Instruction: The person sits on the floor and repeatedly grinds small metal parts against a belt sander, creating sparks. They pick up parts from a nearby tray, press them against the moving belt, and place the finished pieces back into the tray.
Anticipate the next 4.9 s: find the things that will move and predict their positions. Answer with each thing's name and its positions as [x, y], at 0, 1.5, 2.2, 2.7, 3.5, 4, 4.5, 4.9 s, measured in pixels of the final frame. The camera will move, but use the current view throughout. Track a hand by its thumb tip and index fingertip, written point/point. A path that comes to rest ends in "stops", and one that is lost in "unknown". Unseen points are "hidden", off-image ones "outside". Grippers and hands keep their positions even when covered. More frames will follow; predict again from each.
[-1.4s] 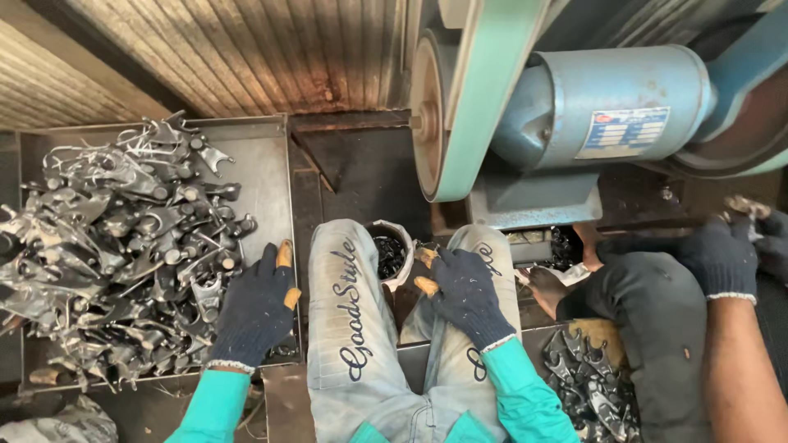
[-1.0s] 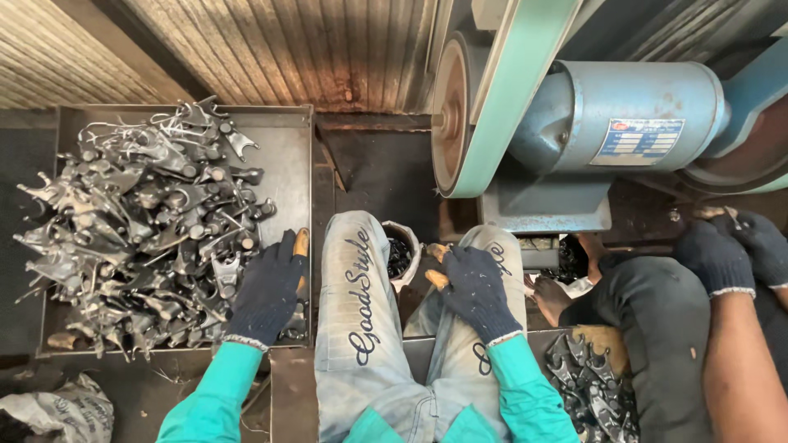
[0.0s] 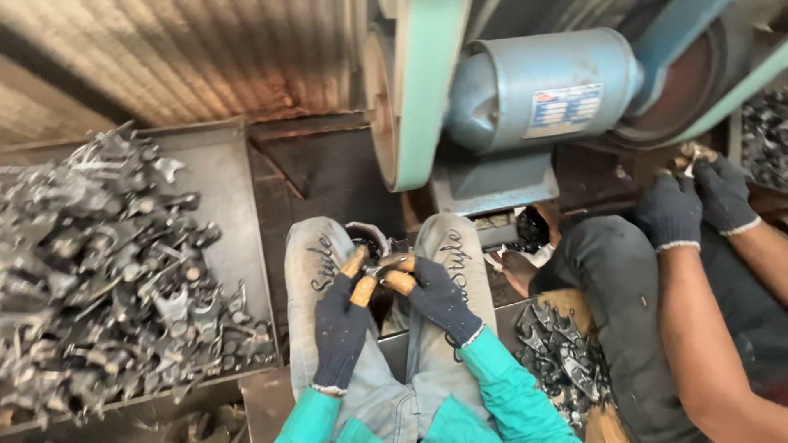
forked metal part: [379, 267] [380, 201] [372, 237] [389, 244] [391, 204] [389, 205] [386, 202] [381, 201]
left hand: [370, 283]/[362, 253] [364, 213]/[362, 220] [358, 249]/[343, 219] [380, 261]/[375, 228] [385, 209]/[377, 209] [376, 215]/[371, 223] [374, 209]/[370, 207] [367, 214]/[368, 211]
right hand: [392, 278]/[386, 268] [386, 209]/[380, 209] [398, 243]/[395, 221] [395, 254]/[392, 262] [402, 208]/[396, 204] [397, 212]/[390, 207] [394, 216]/[387, 209] [388, 214]/[382, 212]

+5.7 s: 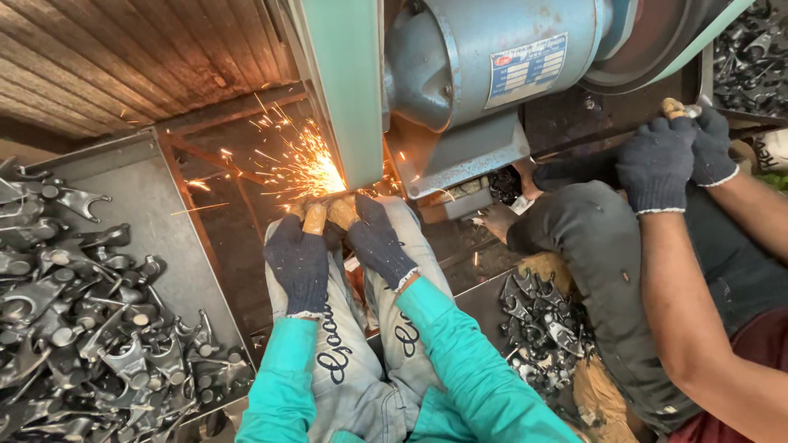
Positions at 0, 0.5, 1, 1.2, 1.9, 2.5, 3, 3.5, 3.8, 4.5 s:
forked metal part: [329, 198] [333, 223] [354, 272] [356, 275] hidden hidden hidden hidden hidden hidden
forked metal part: hidden hidden hidden hidden hidden [354, 277] [350, 215] [349, 196] [345, 195] [329, 197]
left hand: [318, 209]/[309, 213] [321, 237]/[315, 218] [342, 291]/[331, 257] [346, 294]/[335, 256] [158, 252]/[159, 247] [353, 306]/[331, 265] [341, 231]/[334, 215] [342, 205]/[333, 212] [344, 215]/[328, 222] [318, 209]/[316, 208]
right hand: [339, 211]/[332, 207] [343, 234]/[334, 225] [370, 286]/[362, 264] [366, 285]/[356, 264] [350, 282]/[350, 257] [372, 282]/[371, 286] [361, 225]/[354, 223] [358, 200]/[349, 194] [354, 202]/[345, 195] [340, 206]/[333, 206]

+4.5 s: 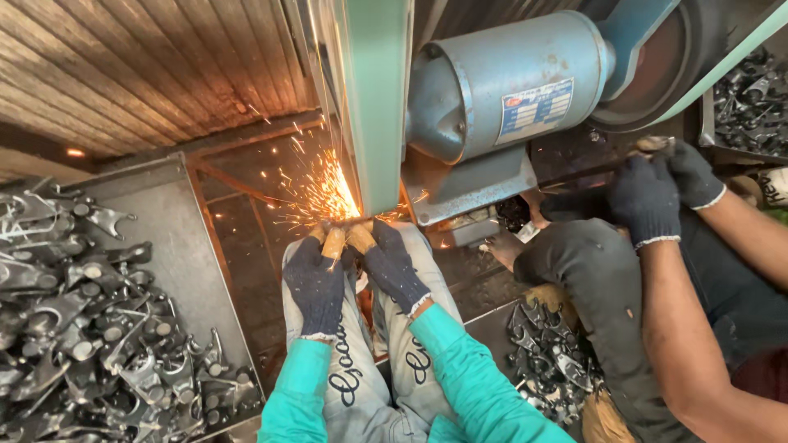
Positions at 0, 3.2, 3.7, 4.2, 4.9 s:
forked metal part: [346, 223] hidden hidden hidden [371, 244]

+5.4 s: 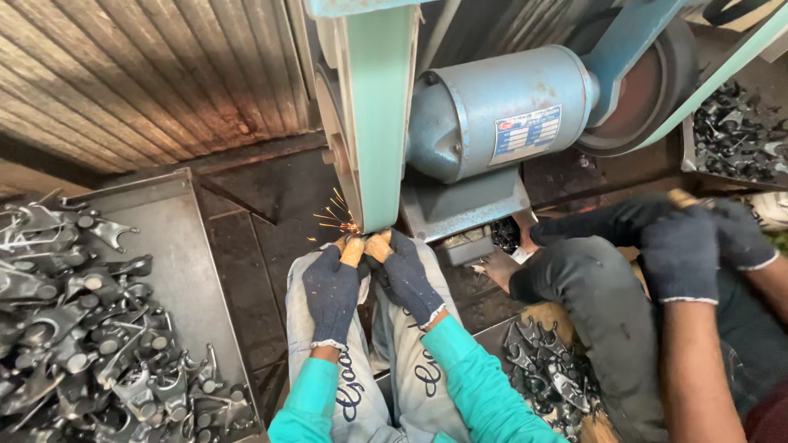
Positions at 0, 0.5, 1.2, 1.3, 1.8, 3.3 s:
forked metal part: [364, 237] [361, 238] [354, 237] [354, 237] [350, 237] [364, 300]
left hand: [355, 243]/[351, 251] [351, 249]/[348, 263] [349, 252]/[340, 267] [347, 250]/[338, 267] [338, 246]/[340, 258] [335, 306]/[350, 292]
right hand: [373, 239]/[369, 245] [369, 242]/[363, 243] [364, 246]/[356, 243] [360, 244]/[352, 242] [358, 246]/[349, 245] [376, 325]/[371, 271]

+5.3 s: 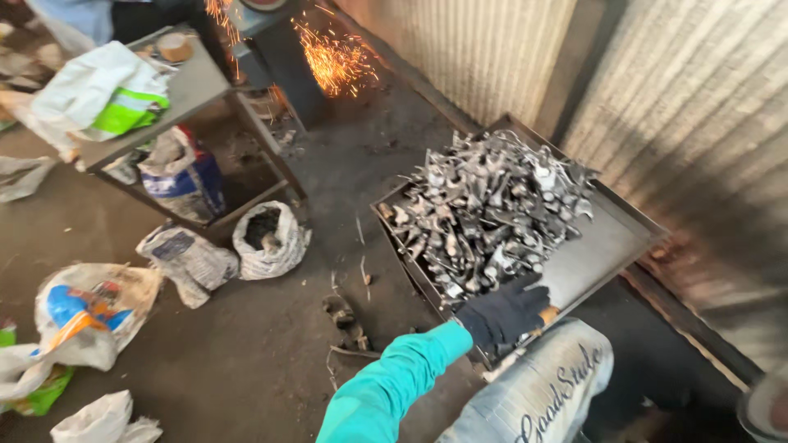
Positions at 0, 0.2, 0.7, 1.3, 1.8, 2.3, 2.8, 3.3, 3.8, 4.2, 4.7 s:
left hand: [548, 327]/[563, 308] [550, 327]/[557, 315] [590, 306]/[602, 287] [562, 321]/[584, 298] [470, 377]/[480, 341] [503, 355]/[508, 330] [492, 319]/[488, 270] [499, 370]/[498, 329] [513, 338]/[520, 312] [511, 317]/[504, 278] [513, 364]/[517, 324]

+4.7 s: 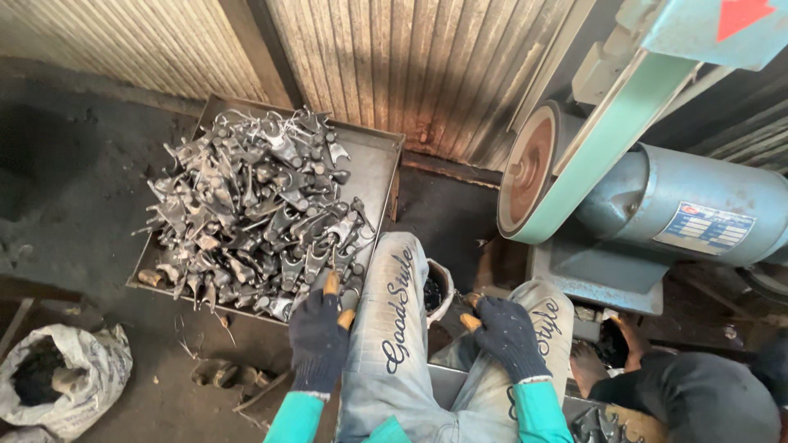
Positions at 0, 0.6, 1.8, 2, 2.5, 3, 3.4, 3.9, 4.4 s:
left hand: [351, 310]/[331, 278] [323, 272]/[308, 247] [304, 298]/[233, 302] [305, 298]/[236, 302] [312, 296]/[247, 298] [311, 298]/[250, 300] [342, 316]/[288, 302] [352, 290]/[281, 276] [346, 309]/[289, 282]

